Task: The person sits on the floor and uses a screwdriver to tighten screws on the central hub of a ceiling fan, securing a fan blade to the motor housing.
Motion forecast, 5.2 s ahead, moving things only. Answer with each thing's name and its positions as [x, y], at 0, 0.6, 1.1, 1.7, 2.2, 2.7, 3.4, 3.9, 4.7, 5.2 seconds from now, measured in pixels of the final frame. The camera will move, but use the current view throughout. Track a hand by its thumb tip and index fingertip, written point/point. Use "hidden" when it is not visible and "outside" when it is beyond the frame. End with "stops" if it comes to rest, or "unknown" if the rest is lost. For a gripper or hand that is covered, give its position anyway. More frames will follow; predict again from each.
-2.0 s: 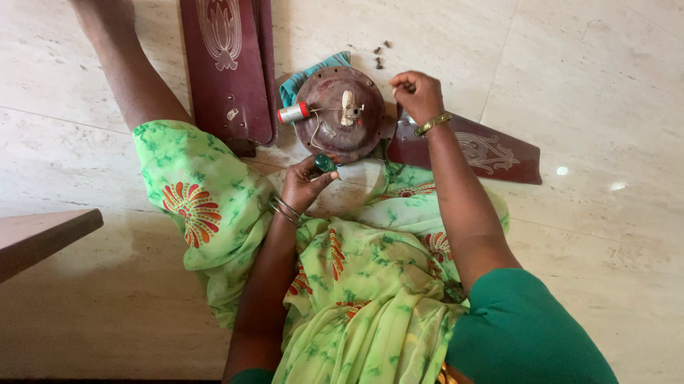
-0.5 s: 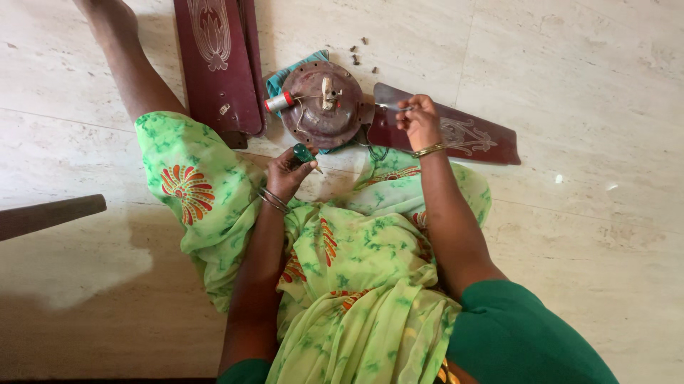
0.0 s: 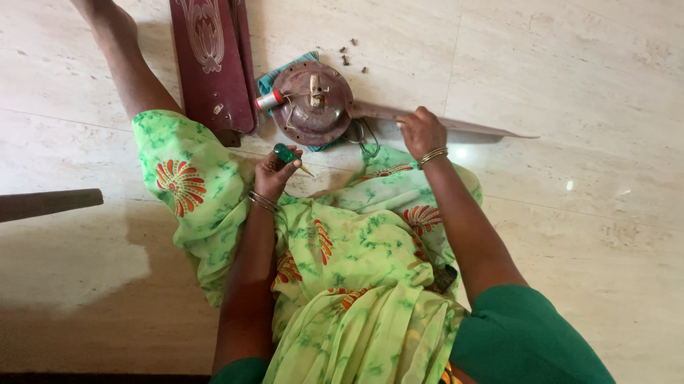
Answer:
maroon fan blade: [444, 124] [437, 136] [431, 135] [429, 136] [426, 137] [423, 136] [423, 138] [431, 130] stops
right hand: [398, 125]/[401, 121] [404, 100]/[409, 102] [394, 101]/[398, 103] [386, 105]/[390, 104] [383, 106]/[387, 104] [383, 104]/[387, 102] [381, 106]/[386, 105] [378, 102]/[384, 100] [386, 88]/[384, 87] [357, 105]/[354, 98]

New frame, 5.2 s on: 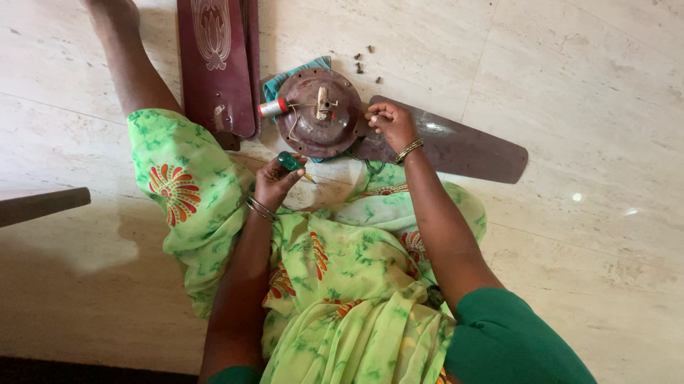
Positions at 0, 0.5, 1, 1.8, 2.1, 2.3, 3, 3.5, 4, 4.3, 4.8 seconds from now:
green-handled screwdriver: [293, 164] [293, 166] [294, 166] [294, 166] [294, 165] [293, 165] [294, 170] [310, 165] [345, 120] [346, 116] [392, 109]
left hand: [301, 173]/[298, 157] [301, 173]/[298, 157] [301, 173]/[299, 156] [301, 173]/[299, 156] [302, 173]/[299, 156] [301, 172]/[299, 155] [301, 177]/[298, 162] [319, 173]/[316, 156] [356, 133]/[352, 110] [360, 128]/[354, 106] [403, 122]/[399, 95]
right hand: [373, 117]/[370, 109] [365, 122]/[363, 115] [363, 125]/[362, 118] [362, 125]/[358, 117] [359, 123]/[358, 117] [360, 120]/[359, 111] [368, 117]/[358, 113] [364, 118]/[363, 108] [364, 121]/[361, 111] [366, 122]/[360, 107] [382, 116]/[385, 108]

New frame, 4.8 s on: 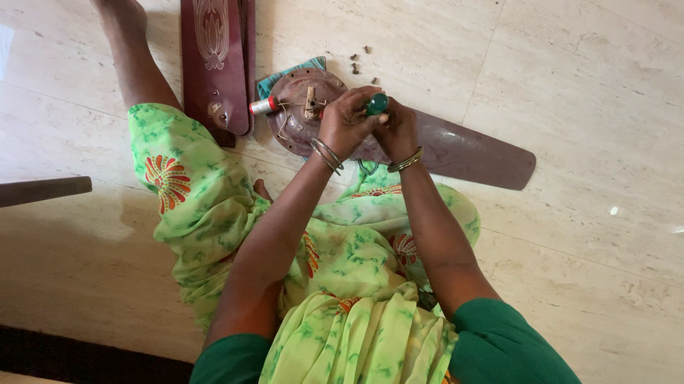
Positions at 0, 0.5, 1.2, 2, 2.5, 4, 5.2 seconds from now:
green-handled screwdriver: [375, 106] [400, 121] [394, 125] [393, 119] [396, 119] [376, 104] [378, 104]
left hand: [384, 118]/[379, 90] [350, 127]/[350, 116] [350, 116]/[349, 115] [350, 117]/[351, 112] [347, 117]/[350, 112] [349, 118]/[348, 110] [352, 117]/[346, 116]
right hand: [367, 113]/[372, 104] [387, 119]/[395, 112] [382, 125]/[390, 117] [383, 124]/[391, 112] [383, 120]/[394, 112] [368, 108]/[369, 99] [370, 107]/[372, 99]

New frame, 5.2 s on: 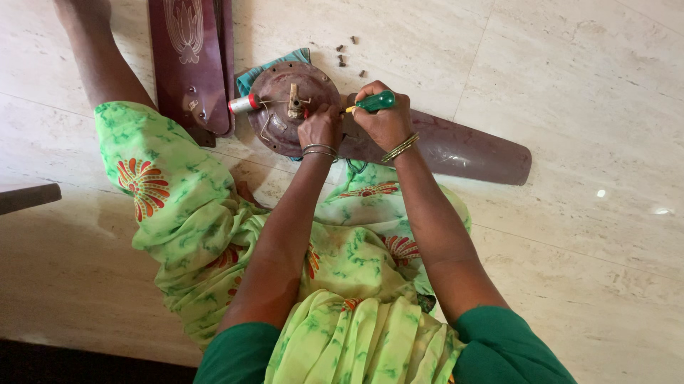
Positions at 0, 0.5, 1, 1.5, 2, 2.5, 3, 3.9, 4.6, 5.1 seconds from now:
green-handled screwdriver: [367, 105] [362, 103] [359, 103] [361, 103] [357, 104] [361, 107] [358, 104] [361, 106] [390, 102] [431, 110]
right hand: [358, 108]/[360, 99] [343, 111]/[351, 99] [348, 107]/[361, 87] [350, 106]/[359, 94] [352, 109]/[352, 91] [357, 115]/[359, 97] [356, 101]/[370, 90] [375, 107]/[367, 101] [410, 103]/[411, 96] [450, 129]/[461, 130]

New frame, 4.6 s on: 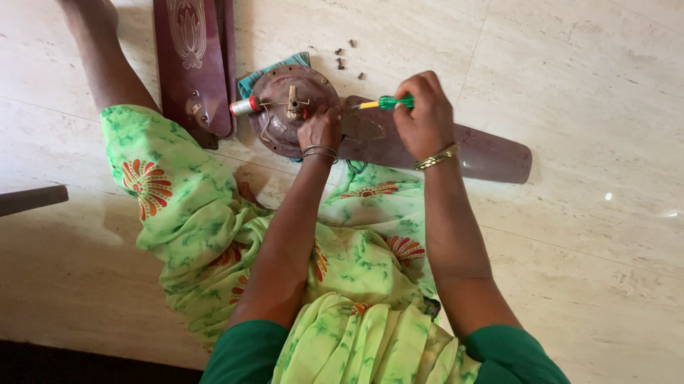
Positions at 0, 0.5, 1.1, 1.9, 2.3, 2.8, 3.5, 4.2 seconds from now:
green-handled screwdriver: [383, 103] [428, 111] [429, 111] [408, 124] [405, 128] [383, 118] [375, 111] [363, 106]
left hand: [337, 115]/[337, 115] [335, 114]/[331, 114] [340, 114]/[332, 115] [341, 124]/[332, 102] [343, 157]/[347, 134] [352, 148]/[346, 128] stops
right hand: [404, 104]/[403, 96] [448, 129]/[459, 130] [448, 126]/[459, 127] [430, 129]/[443, 124] [422, 139]/[439, 130] [394, 124]/[402, 116] [387, 112]/[391, 102] [365, 103]/[369, 89]

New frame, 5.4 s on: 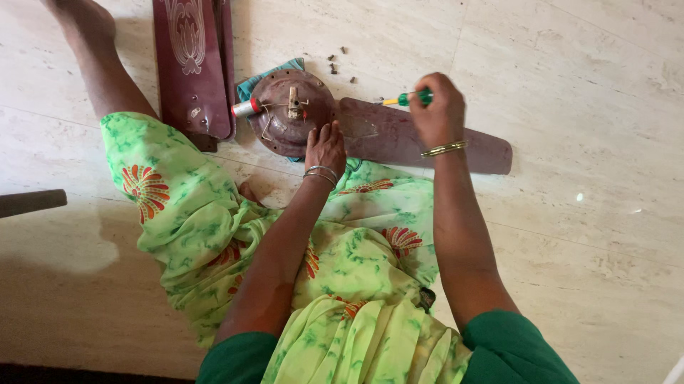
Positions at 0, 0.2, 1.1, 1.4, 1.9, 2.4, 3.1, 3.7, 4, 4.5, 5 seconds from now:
green-handled screwdriver: [405, 99] [431, 102] [447, 83] stops
right hand: [412, 94]/[420, 93] [447, 107]/[454, 109] [381, 90]/[382, 90] [378, 91]/[376, 90] [376, 92]/[376, 89] [340, 115]/[339, 106] [342, 115]/[339, 108] [343, 113]/[337, 107] [342, 113]/[337, 109] [345, 115]/[334, 108] [337, 114]/[334, 109]

